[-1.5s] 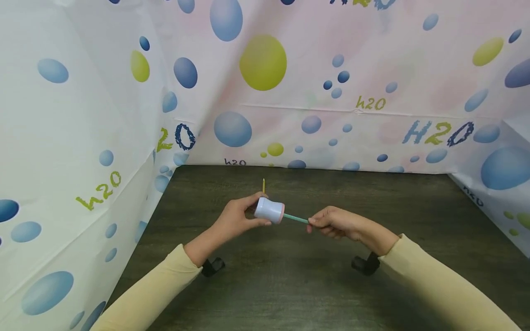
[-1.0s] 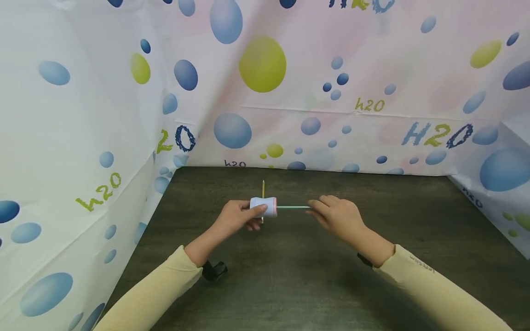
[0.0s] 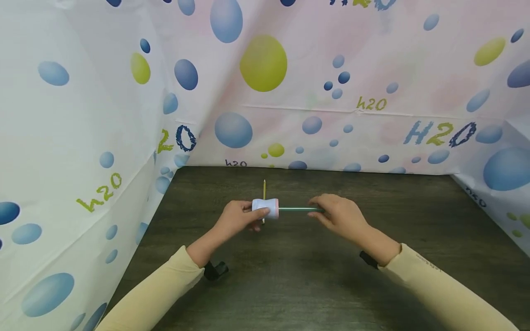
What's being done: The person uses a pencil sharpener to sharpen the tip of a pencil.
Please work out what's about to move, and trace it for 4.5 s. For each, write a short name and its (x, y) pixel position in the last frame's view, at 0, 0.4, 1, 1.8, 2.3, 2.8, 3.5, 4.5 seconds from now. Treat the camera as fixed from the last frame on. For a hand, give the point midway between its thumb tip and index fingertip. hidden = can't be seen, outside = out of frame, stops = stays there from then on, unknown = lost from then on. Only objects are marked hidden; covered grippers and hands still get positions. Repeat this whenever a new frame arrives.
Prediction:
right hand: (306, 210) (310, 214) (305, 223) (305, 223) (301, 207) (301, 206) (302, 207) (305, 213)

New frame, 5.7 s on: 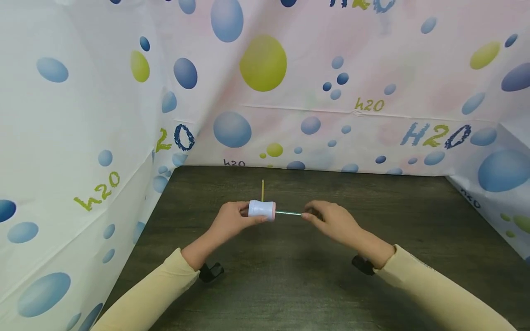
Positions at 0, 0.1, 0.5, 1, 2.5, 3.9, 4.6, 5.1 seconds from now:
green pencil: (299, 214) (298, 211) (300, 212) (299, 208) (305, 217) (300, 208) (302, 226) (300, 210)
right hand: (301, 216) (302, 210) (307, 215) (301, 212) (304, 224) (303, 211) (302, 231) (303, 210)

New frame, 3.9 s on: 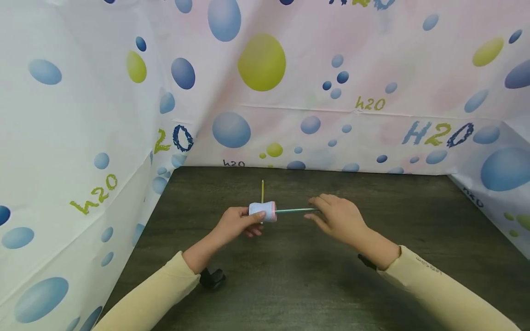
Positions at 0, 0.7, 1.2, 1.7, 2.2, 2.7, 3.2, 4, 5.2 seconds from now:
green pencil: (301, 210) (303, 228) (301, 212) (301, 212) (301, 212) (305, 225) (305, 210) stops
right hand: (304, 212) (303, 232) (304, 211) unknown

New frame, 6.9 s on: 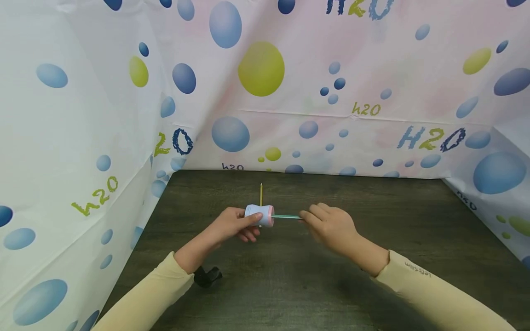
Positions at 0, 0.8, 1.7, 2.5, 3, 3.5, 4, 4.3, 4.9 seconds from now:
light blue pencil sharpener: (259, 216) (263, 217) (259, 216) (259, 218) (260, 219) (259, 220) (220, 200) (231, 202) (231, 201)
green pencil: (298, 218) (300, 225) (297, 220) (296, 229) (298, 229) (299, 231) (327, 230) (323, 228) (329, 229)
left hand: (260, 223) (260, 218) (257, 219) (254, 219) (254, 219) (254, 220) (220, 203) (227, 205) (228, 204)
right hand: (300, 216) (299, 230) (301, 223) (300, 234) (302, 237) (302, 238) (329, 238) stops

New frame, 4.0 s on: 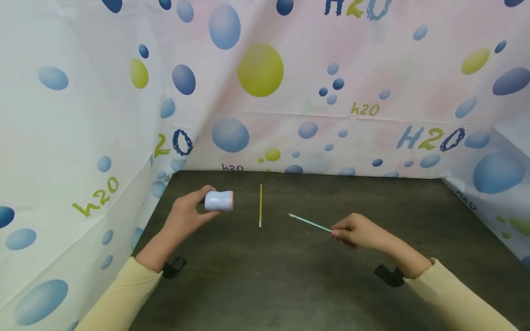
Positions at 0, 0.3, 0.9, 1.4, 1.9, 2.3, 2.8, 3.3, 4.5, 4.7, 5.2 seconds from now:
light blue pencil sharpener: (219, 200) (230, 202) (230, 202) (230, 204) (234, 207) (238, 211) (242, 212) stops
green pencil: (326, 230) (322, 228) (329, 229) (330, 226) (329, 211) (323, 201) (314, 195) (310, 191) (300, 198) (298, 199) (298, 202)
left hand: (220, 204) (227, 205) (228, 204) (227, 207) (231, 210) (236, 214) (239, 217) stops
right hand: (328, 238) (327, 238) (330, 237) (330, 232) (326, 217) (321, 206) (313, 198) (309, 193) (301, 200) (299, 203) (298, 204)

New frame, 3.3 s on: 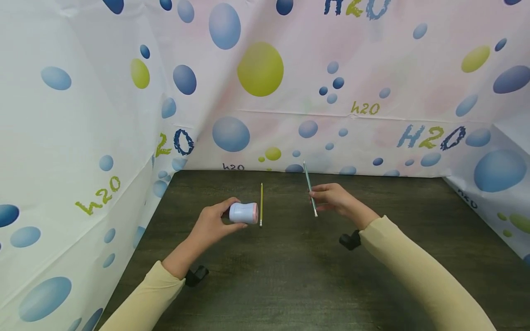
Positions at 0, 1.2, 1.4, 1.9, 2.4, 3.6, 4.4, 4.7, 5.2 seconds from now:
green pencil: (311, 189) (301, 197) (298, 198) (299, 201) stops
right hand: (309, 192) (301, 199) (299, 202) (299, 203) (297, 205) (295, 207) (296, 205) (298, 202) (306, 202)

